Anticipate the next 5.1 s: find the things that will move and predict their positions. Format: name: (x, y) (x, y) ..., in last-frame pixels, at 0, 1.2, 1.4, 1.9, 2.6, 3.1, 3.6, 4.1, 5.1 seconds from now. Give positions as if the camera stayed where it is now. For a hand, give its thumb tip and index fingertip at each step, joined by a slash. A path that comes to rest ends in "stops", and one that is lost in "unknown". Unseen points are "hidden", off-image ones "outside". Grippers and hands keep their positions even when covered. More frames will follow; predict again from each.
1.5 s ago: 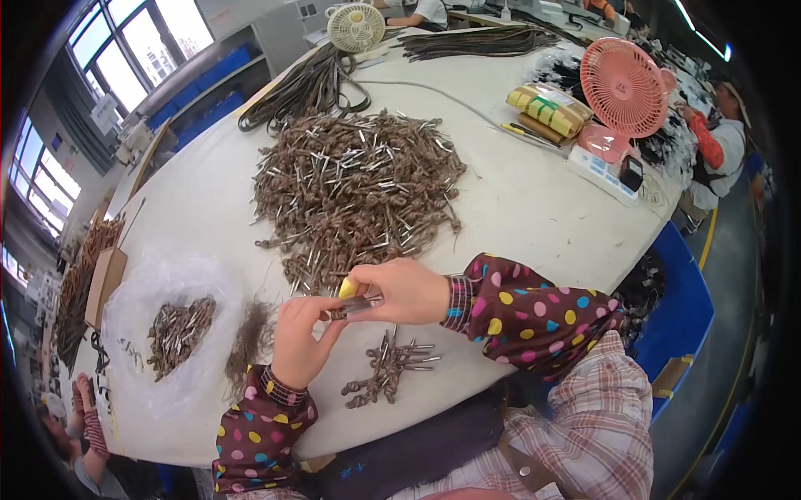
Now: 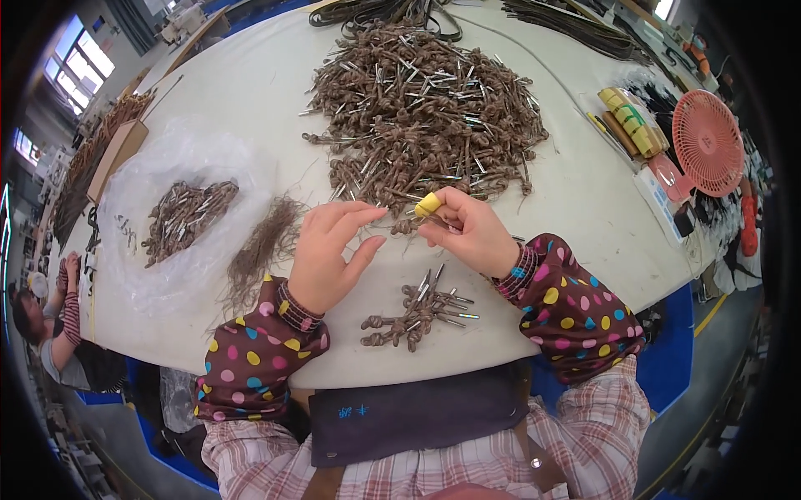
small metal thread snips: (441, 220) (407, 231) (400, 234) (438, 221) (427, 232) (438, 228) (412, 241) (426, 239) (429, 235)
knotted brown cord with metal tips: (412, 225) (393, 235) (392, 237) (398, 235) (404, 242) (400, 250) (391, 250) (389, 245) (401, 249)
left hand: (372, 237)/(379, 211) (377, 238)/(374, 234) (380, 241)/(376, 236) (372, 229)/(374, 228) (370, 242)/(383, 228) (371, 234)/(371, 228) (377, 240)/(377, 235) (356, 215)/(359, 220) (381, 254)/(384, 246)
right hand: (420, 232)/(424, 216) (409, 244)/(428, 224) (409, 245)/(426, 230) (408, 240)/(422, 204) (414, 243)/(412, 246) (410, 238)/(423, 214) (403, 252)/(420, 236) (407, 251)/(420, 227) (410, 242)/(427, 234)

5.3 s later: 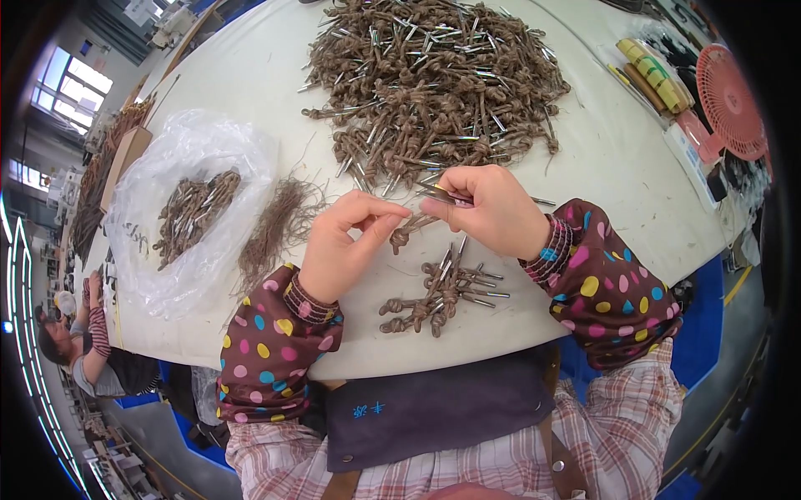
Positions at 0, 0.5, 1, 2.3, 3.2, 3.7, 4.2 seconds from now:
small metal thread snips: (448, 195) (455, 186) (442, 204) (446, 198) (443, 224) (447, 185) (441, 201)
knotted brown cord with metal tips: (414, 225) (416, 210) (410, 217) (397, 211) (401, 220) (420, 228) (423, 242)
left hand: (389, 215)/(393, 205) (400, 230)/(403, 215) (399, 227)/(400, 209) (386, 211)/(392, 215) (395, 215)/(394, 219) (405, 223)/(401, 225) (409, 232)/(429, 224)
right hand: (428, 206)/(451, 205) (432, 194)/(454, 197) (426, 214)/(435, 195) (425, 218)/(442, 178) (415, 236)/(431, 214) (418, 205)/(421, 189) (425, 219)/(416, 196)

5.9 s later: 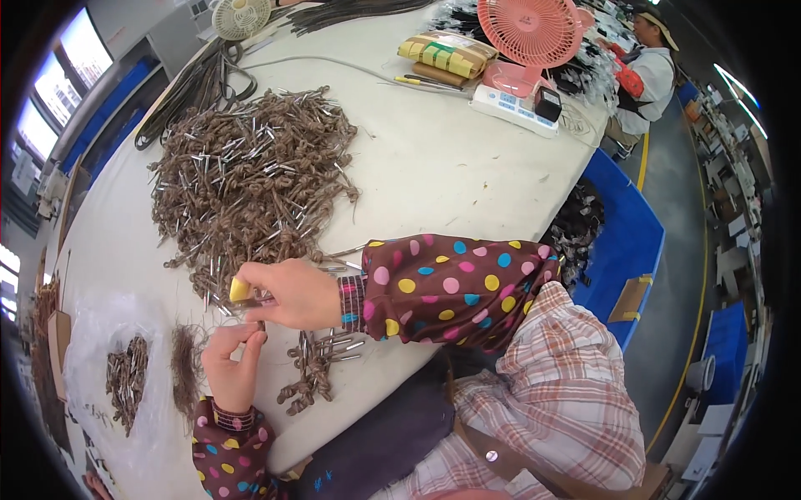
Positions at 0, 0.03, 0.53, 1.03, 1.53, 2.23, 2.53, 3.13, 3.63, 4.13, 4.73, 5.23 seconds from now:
small metal thread snips: (253, 301) (253, 300) (272, 290) (266, 280) (277, 315) (279, 313) (283, 312) (284, 276) (308, 328) (293, 292) (282, 290) (279, 282)
knotted brown cord with metal tips: (260, 324) (259, 324) (274, 324) (252, 323) (249, 320) (252, 323) (255, 322) (276, 319) (287, 350) stops
knotted brown cord with metal tips: hidden hidden hidden hidden hidden hidden hidden hidden hidden (249, 273) (261, 304) (257, 297)
left hand: (260, 337)/(256, 333) (258, 336)/(253, 331) (264, 331)/(266, 327) (250, 329)/(258, 329) (250, 325)/(252, 319) (253, 324)/(252, 321) (261, 327)/(262, 325) (236, 325)/(233, 323) (256, 354)/(252, 324) (236, 294)/(234, 277) (236, 313)/(243, 306) (233, 318)/(228, 309)
right hand: (251, 319)/(245, 291) (249, 317)/(245, 290) (265, 306)/(246, 278) (250, 299)/(244, 246) (268, 336)/(276, 309) (265, 331)/(279, 310) (272, 332)/(285, 311) (274, 301)/(276, 283) (310, 340)/(305, 319) (291, 316)/(292, 292) (271, 308)/(262, 290) (268, 299)/(270, 293)

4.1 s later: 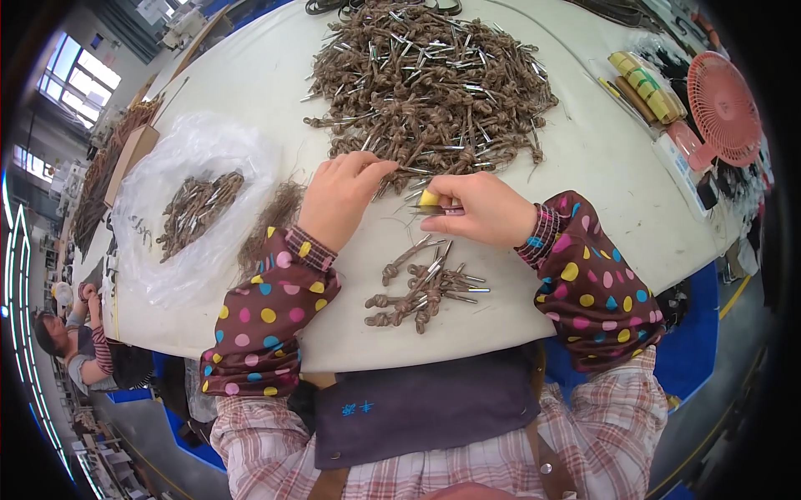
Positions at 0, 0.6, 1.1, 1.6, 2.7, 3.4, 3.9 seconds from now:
small metal thread snips: (441, 210) (437, 203) (435, 193) (435, 204) (443, 194) (432, 201) (422, 215)
knotted brown cord with metal tips: (400, 170) (403, 205) (403, 195) (408, 202) (399, 199) (402, 200) (404, 217)
left hand: (374, 182)/(383, 165) (369, 200)/(378, 197) (367, 203)/(371, 191) (374, 205)/(371, 202) (361, 190)/(368, 195) (394, 216)/(393, 188) (403, 230)/(405, 203)
right hand: (427, 232)/(437, 210) (415, 214)/(414, 191) (416, 203)/(418, 199) (411, 216)/(422, 178) (414, 216)/(425, 167) (419, 214)/(422, 199) (432, 218)/(414, 192)

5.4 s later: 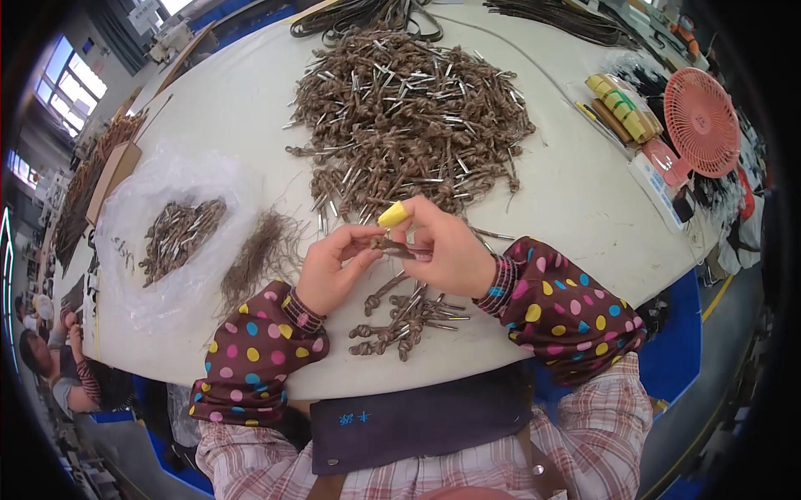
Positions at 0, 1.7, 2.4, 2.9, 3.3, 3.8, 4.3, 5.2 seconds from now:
small metal thread snips: (408, 251) (409, 239) (418, 249) (418, 240) (406, 243) (397, 245) (414, 225) (389, 240)
left hand: (376, 252)/(379, 232) (307, 202)/(315, 206) (356, 239)/(360, 234) (356, 239)/(354, 231) (349, 243)/(347, 236) (350, 243)/(349, 236) (346, 240)/(346, 234) (363, 241)/(357, 234)
right hand: (406, 263)/(392, 220) (400, 254)/(402, 224) (402, 259)/(402, 219) (401, 250)/(406, 216) (394, 256)/(399, 210) (390, 259)/(400, 215) (390, 235)/(406, 189) (391, 254)/(410, 237)

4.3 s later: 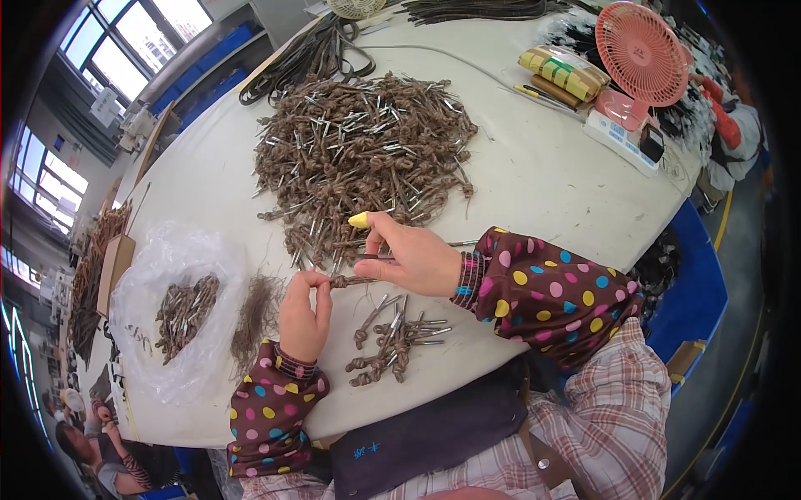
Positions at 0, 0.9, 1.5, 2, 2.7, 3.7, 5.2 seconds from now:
small metal thread snips: (378, 257) (358, 278) (377, 264) (389, 254) (383, 269) (391, 248) (377, 250)
left hand: (324, 286)/(322, 281) (339, 284)/(331, 279) (331, 280)/(327, 277) (309, 274)/(301, 266) (351, 297)/(352, 290) (342, 291)/(341, 277) (349, 293)/(374, 306)
right hand: (357, 273)/(364, 226) (363, 289)/(376, 269) (364, 281)/(371, 257) (373, 274)/(382, 259) (364, 289)/(368, 281) (371, 265)/(364, 229) (364, 265)/(358, 237)

